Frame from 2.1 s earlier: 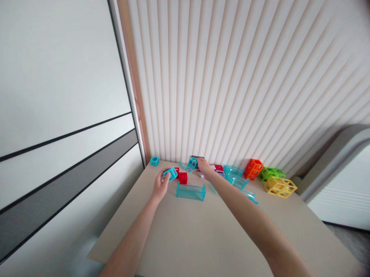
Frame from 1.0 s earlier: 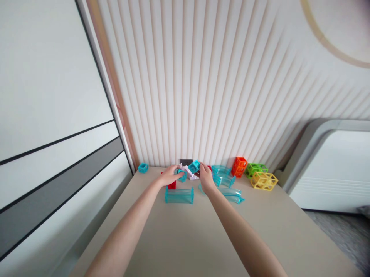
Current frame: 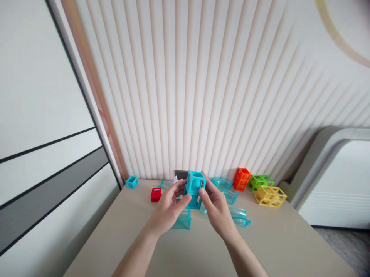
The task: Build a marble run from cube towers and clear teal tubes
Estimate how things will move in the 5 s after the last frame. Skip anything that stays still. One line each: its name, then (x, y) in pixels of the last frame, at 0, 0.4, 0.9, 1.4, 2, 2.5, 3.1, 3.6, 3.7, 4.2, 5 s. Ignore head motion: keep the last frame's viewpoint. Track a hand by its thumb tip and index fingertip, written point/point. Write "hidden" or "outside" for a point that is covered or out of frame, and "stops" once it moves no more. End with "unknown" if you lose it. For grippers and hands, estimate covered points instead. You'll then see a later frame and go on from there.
teal cube block: (194, 201) (189, 203) (191, 203) (185, 211) (191, 271) outside (195, 238) (204, 227) (200, 234) (187, 224) (187, 225)
teal cube block: (195, 183) (190, 187) (191, 186) (186, 194) (194, 245) (186, 255) (197, 217) (210, 211) (204, 215) (186, 205) (186, 206)
teal cube block: (132, 182) (132, 182) (132, 182) (132, 182) (132, 182) (134, 180) (160, 207) (197, 254) (196, 256) (188, 246) (187, 246)
left hand: (191, 194)/(191, 181) (189, 197)/(191, 182) (192, 196)/(190, 183) (184, 205)/(185, 193) (138, 192)/(139, 185) (138, 179)/(135, 175) (157, 208)/(153, 193) (196, 253)/(193, 229) (194, 249)/(191, 225) (186, 242)/(184, 221) (182, 235)/(185, 224)
right hand: (199, 188)/(199, 171) (191, 198)/(196, 177) (193, 194)/(191, 179) (186, 205)/(186, 188) (196, 262)/(194, 239) (190, 273)/(192, 249) (200, 226)/(202, 207) (215, 218)/(215, 204) (210, 221)/(211, 204) (195, 235)/(197, 214) (194, 235)/(194, 216)

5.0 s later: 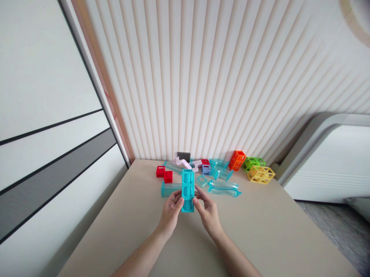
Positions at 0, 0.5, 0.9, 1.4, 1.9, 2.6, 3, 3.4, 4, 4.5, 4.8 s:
teal cube block: (188, 192) (193, 200) (194, 203) (192, 201) (192, 203) (192, 201) (188, 199) (189, 199) (187, 194) stops
teal cube block: (188, 178) (196, 185) (196, 187) (195, 186) (195, 189) (195, 187) (189, 185) (190, 185) (187, 179) stops
teal cube block: (188, 205) (191, 215) (192, 219) (190, 216) (192, 215) (192, 214) (189, 215) (188, 215) (188, 208) stops
left hand: (185, 197)/(187, 191) (184, 199)/(192, 205) (186, 202)/(194, 210) (188, 203)/(192, 198) (192, 208)/(188, 196) (192, 205)/(189, 195) (186, 203)/(186, 190) (185, 201)/(186, 190) (183, 200)/(179, 183) (185, 199)/(186, 189) (185, 201)/(186, 189)
right hand: (193, 198)/(194, 186) (204, 191)/(192, 192) (201, 194)/(194, 196) (202, 194)/(194, 189) (198, 198)/(192, 193) (197, 197)/(191, 189) (193, 199)/(191, 187) (192, 199)/(189, 188) (192, 200)/(191, 187) stops

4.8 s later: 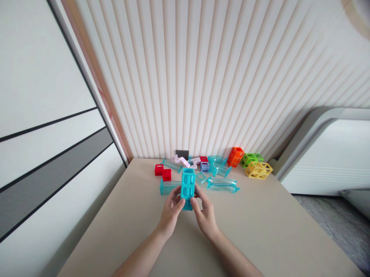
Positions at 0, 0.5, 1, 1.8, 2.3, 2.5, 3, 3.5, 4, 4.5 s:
teal cube block: (188, 192) (188, 190) (192, 189) (246, 173) (244, 173) (245, 172) (241, 170) stops
teal cube block: (188, 177) (188, 176) (197, 178) (250, 166) (248, 167) (249, 166) (245, 164) stops
teal cube block: (188, 205) (188, 204) (188, 199) (243, 178) (241, 178) (241, 178) (238, 175) stops
left hand: (184, 198)/(184, 187) (185, 197)/(185, 187) (183, 200)/(185, 186) (192, 209)/(195, 197) (194, 210)/(196, 199) (194, 211)/(196, 199) (194, 211)/(196, 200) (194, 212)/(197, 200) (193, 212)/(198, 202) (156, 184)/(155, 173)
right hand: (191, 197)/(192, 183) (192, 196)/(193, 183) (190, 198)/(193, 187) (243, 176)/(250, 174) (241, 178)/(246, 175) (240, 180)/(244, 177) (238, 178)/(241, 177) (237, 177)/(241, 178) (237, 177)/(241, 176) (239, 184)/(236, 181)

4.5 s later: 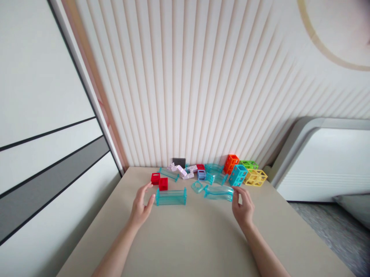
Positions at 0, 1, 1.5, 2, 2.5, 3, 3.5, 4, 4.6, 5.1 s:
red cube block: (201, 167) (201, 167) (201, 167) (197, 168) (193, 169) (195, 169) (191, 171) (191, 172) (193, 166) (195, 161)
lavender-blue cube block: (202, 175) (202, 175) (202, 175) hidden hidden hidden hidden hidden hidden (195, 170)
left hand: (153, 193)/(151, 182) (158, 201)/(156, 184) stops
right hand: (236, 192)/(232, 188) (203, 207)/(197, 208) (201, 177)/(199, 177) (193, 171)/(196, 167) (192, 172)/(194, 168) (192, 173)/(194, 170) (191, 175)/(193, 170) (192, 176)/(194, 171) (195, 172)/(197, 168) (195, 169)/(198, 167)

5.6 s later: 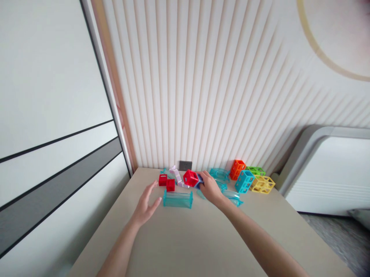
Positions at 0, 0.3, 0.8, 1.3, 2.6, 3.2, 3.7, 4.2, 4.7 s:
red cube block: (191, 178) (174, 202) (138, 193) (140, 195) (146, 196) stops
red cube block: (163, 180) (163, 180) (163, 180) (163, 180) (163, 180) (161, 178) (161, 170) (164, 169) (167, 168)
red cube block: (171, 185) (171, 185) (171, 185) (171, 185) (171, 185) (167, 181) (164, 178) (168, 181) (170, 179)
lavender-blue cube block: (199, 182) (185, 198) (201, 170) (196, 170) (196, 174) stops
left hand: (162, 199)/(159, 182) (182, 209)/(176, 184) (141, 188)/(138, 186) (136, 190)/(141, 188) (141, 192)/(144, 187) (141, 192)/(144, 189) stops
right hand: (201, 183)/(194, 175) (190, 202)/(179, 193) (198, 171)/(199, 169) (194, 173)/(195, 169) (164, 189)/(160, 178) (160, 183)/(159, 175) (160, 172)/(162, 168) (162, 171)/(164, 169) (165, 167)/(167, 168)

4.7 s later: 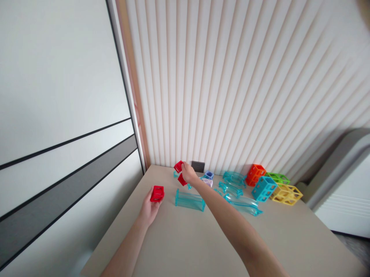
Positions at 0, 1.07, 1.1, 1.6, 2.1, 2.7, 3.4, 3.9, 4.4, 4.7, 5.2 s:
red cube block: (157, 194) hidden hidden hidden (179, 162) (210, 173) (217, 180) (211, 178) (204, 182) (210, 195) (215, 194)
red cube block: (179, 167) (182, 164) (181, 164) (189, 160) (209, 168) (226, 172) (232, 170) (222, 170) (209, 169) (219, 183) (218, 179)
red cube block: (183, 179) (183, 177) (182, 177) (189, 173) (207, 182) (226, 187) (233, 190) (229, 191) (229, 193) (239, 187) (234, 182)
left hand: (154, 189)/(157, 187) (176, 165)/(175, 163) (176, 166)/(176, 164) (181, 175)/(180, 171) (178, 156)/(178, 154) (206, 167)/(208, 161) (218, 180)/(212, 163) (217, 181)/(213, 163) (207, 168)/(206, 163) (212, 176)/(218, 179) (212, 175)/(226, 182)
right hand: (178, 166)/(179, 167) (182, 163)/(182, 163) (183, 163)/(183, 163) (194, 159)/(190, 157) (218, 167)/(211, 166) (235, 167)/(230, 161) (242, 169)/(230, 174) (227, 173)/(219, 170) (229, 170)/(220, 166) (249, 171)/(245, 169) (241, 177)/(241, 167)

